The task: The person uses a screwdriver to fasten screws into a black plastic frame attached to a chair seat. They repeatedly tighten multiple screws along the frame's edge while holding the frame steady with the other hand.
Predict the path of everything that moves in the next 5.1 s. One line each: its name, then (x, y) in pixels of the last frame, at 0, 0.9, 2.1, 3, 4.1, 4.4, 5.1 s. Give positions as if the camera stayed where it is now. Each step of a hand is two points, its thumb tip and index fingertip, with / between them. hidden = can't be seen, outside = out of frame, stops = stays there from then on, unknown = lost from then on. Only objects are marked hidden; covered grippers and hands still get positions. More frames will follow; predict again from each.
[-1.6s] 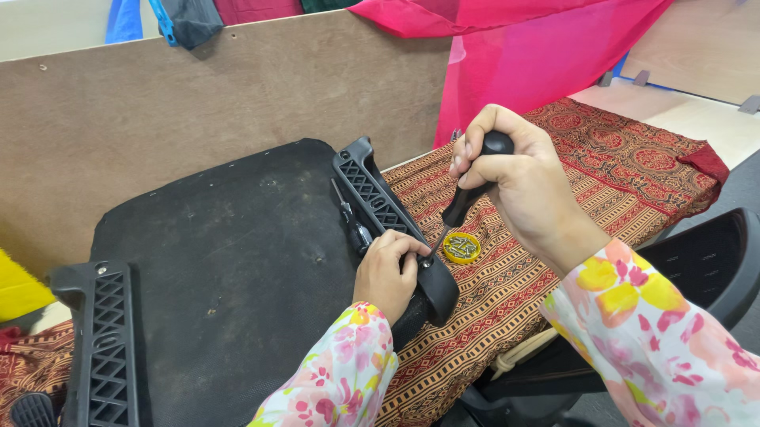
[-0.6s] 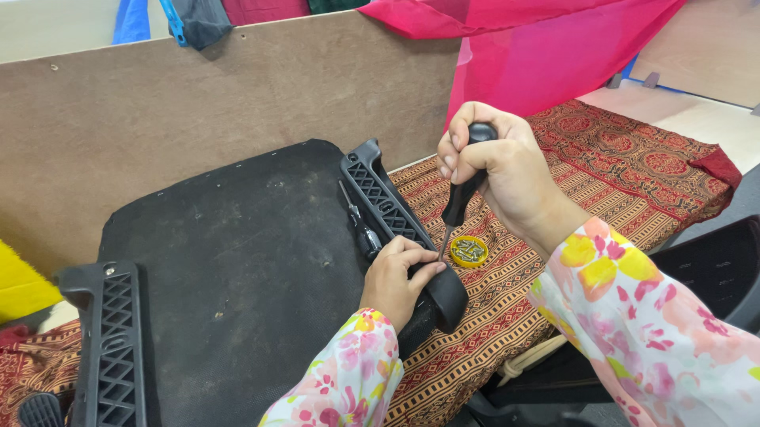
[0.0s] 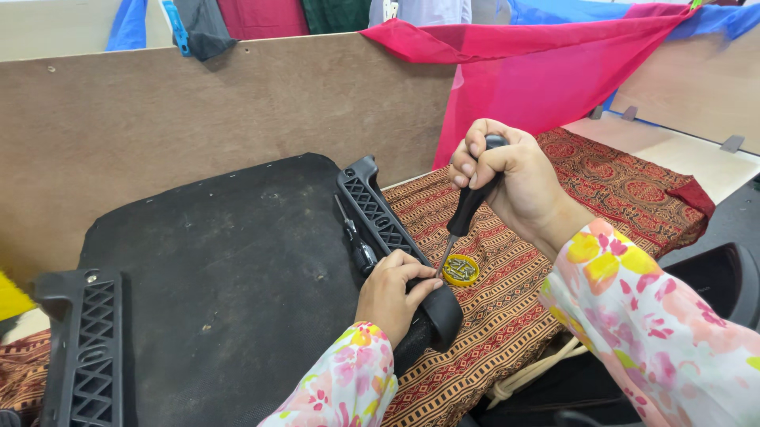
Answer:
right hand: (479, 178)/(482, 151) (466, 176)/(466, 148) (467, 119)/(461, 152) (468, 126)/(468, 163) (449, 124)/(465, 162) (452, 115)/(436, 146) (450, 108)/(444, 102)

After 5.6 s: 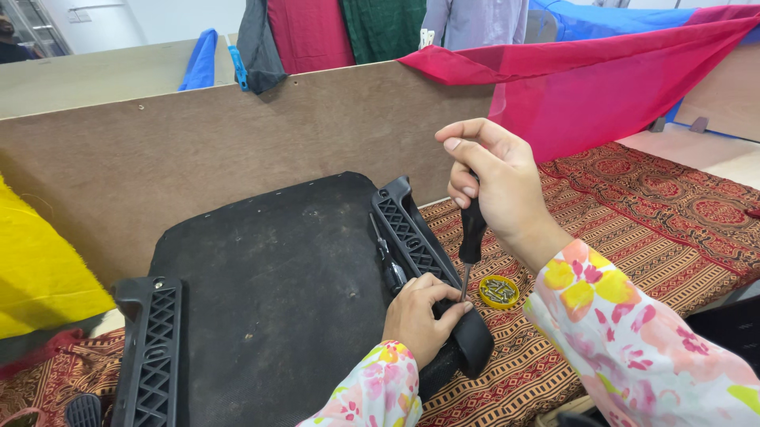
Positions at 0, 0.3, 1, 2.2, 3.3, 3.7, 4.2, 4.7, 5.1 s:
large black-handled screwdriver: (473, 234) (471, 235) (467, 240) (465, 245) (474, 245) (477, 243) (470, 244) stops
left hand: (468, 306)/(459, 302) (467, 306)/(459, 302) (467, 308)/(457, 304) (481, 335)/(459, 280) (476, 314)/(461, 294) (468, 301)/(467, 290) (470, 305)/(465, 294) stops
right hand: (452, 143)/(441, 141) (452, 150)/(438, 150) (456, 132)/(448, 152) (453, 157)/(439, 170) (465, 192)/(467, 181) (468, 193)/(471, 180) (443, 178)/(458, 177) (433, 185)/(457, 190) (431, 197)/(459, 192)

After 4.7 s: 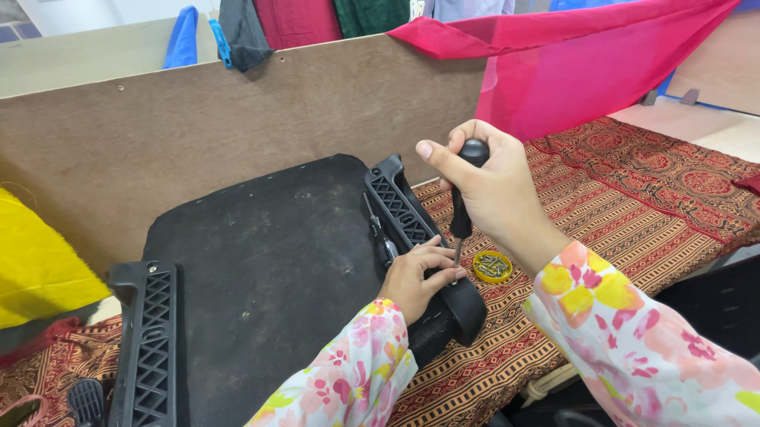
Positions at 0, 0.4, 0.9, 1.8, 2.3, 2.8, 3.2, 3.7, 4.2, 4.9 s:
large black-handled screwdriver: (462, 213) (461, 212) (457, 215) (487, 201) (485, 200) (461, 208) (466, 204) (484, 203) (470, 208) (488, 210)
left hand: (459, 274)/(462, 264) (462, 275)/(460, 266) (461, 272)/(458, 263) (461, 270)/(458, 263) (473, 311)/(458, 253) (482, 308)/(454, 246) (481, 308)/(455, 246) (477, 312)/(455, 257) (460, 290)/(457, 250) (429, 267)/(456, 247)
right hand: (424, 148)/(449, 153) (422, 161)/(451, 155) (420, 159)/(430, 158) (478, 107)/(459, 111) (467, 169)/(501, 141) (432, 203)/(470, 168) (438, 191)/(473, 172) (500, 211)/(492, 194) (437, 198)/(472, 185) (500, 222)/(480, 194)

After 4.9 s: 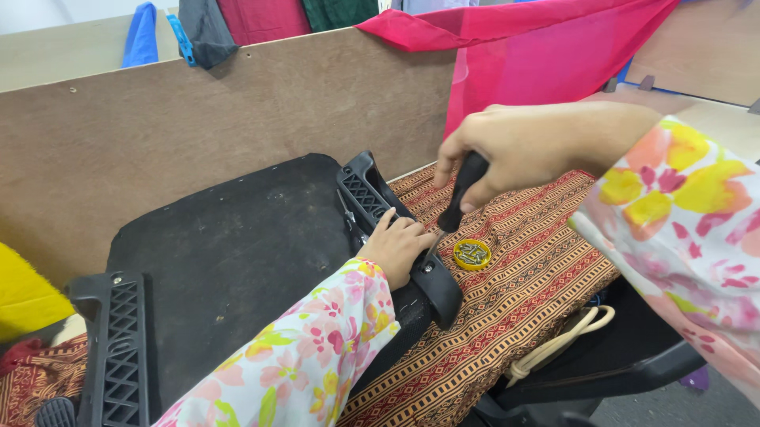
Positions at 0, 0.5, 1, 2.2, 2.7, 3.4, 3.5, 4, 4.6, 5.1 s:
large black-handled screwdriver: (457, 204) (521, 242) (512, 225) (471, 244) (474, 239) (476, 197) (469, 199) (456, 203) (440, 198) (437, 194)
left hand: (406, 264)/(431, 242) (408, 258)/(433, 244) (409, 253)/(432, 239) (421, 267)/(420, 259) (460, 317)/(394, 245) (452, 292)/(431, 251) stops
right hand: (469, 215)/(449, 188) (541, 272)/(526, 239) (541, 235)/(529, 231) (442, 285)/(456, 263) (458, 270)/(465, 261) (485, 195)/(493, 141) (473, 197)/(478, 142) (435, 181)/(472, 144) (418, 173)/(458, 138) (413, 143)/(422, 128)

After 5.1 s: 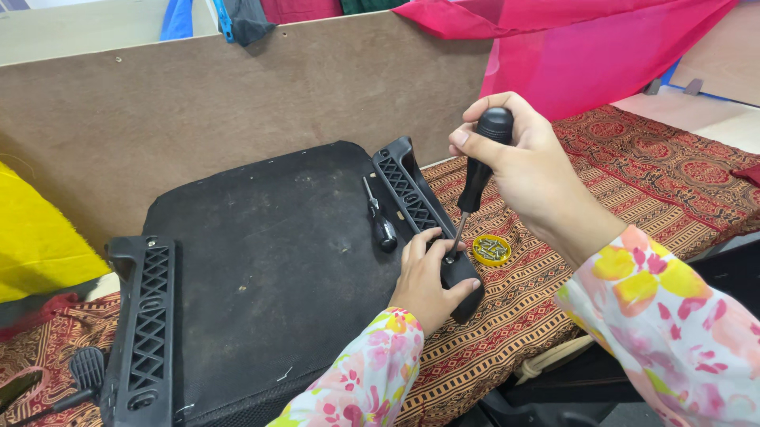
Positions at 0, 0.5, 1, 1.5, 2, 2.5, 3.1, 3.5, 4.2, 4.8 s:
large black-handled screwdriver: (475, 185) (463, 183) (478, 183) (458, 190) (463, 192) (481, 193) (474, 198) (474, 199) (480, 198) (473, 197)
right hand: (457, 131)/(466, 117) (436, 129)/(448, 118) (457, 122)/(464, 116) (431, 158)/(476, 140) (441, 182)/(457, 167) (490, 197)/(472, 181) (466, 197)/(465, 173) (488, 205)/(463, 188) (498, 198)/(472, 182) (489, 194)/(460, 179)

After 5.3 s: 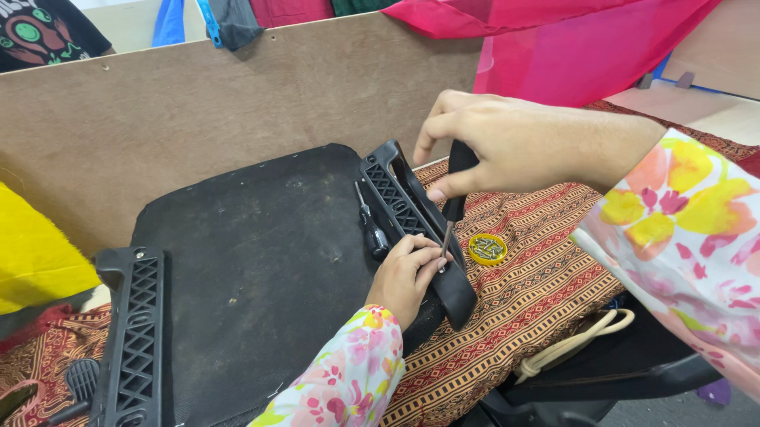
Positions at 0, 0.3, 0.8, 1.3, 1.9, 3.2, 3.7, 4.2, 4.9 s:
large black-handled screwdriver: (455, 202) (459, 193) (450, 200) (458, 201) (461, 198) (451, 202) (457, 205) (498, 212) (478, 277)
left hand: (440, 261)/(445, 256) (439, 261)/(446, 255) (440, 261)/(448, 257) (426, 250)/(437, 249) (432, 265)/(440, 258) (447, 267)/(438, 263) (446, 268)/(436, 266) (451, 273)/(438, 257) (438, 270)/(442, 232)
right hand: (439, 194)/(422, 160) (432, 161)/(469, 137) (439, 197)/(440, 164) (469, 204)/(463, 181) (440, 169)/(465, 152) (428, 197)/(443, 159) (456, 206)/(461, 173) (507, 193)/(527, 181) (474, 275)/(452, 275)

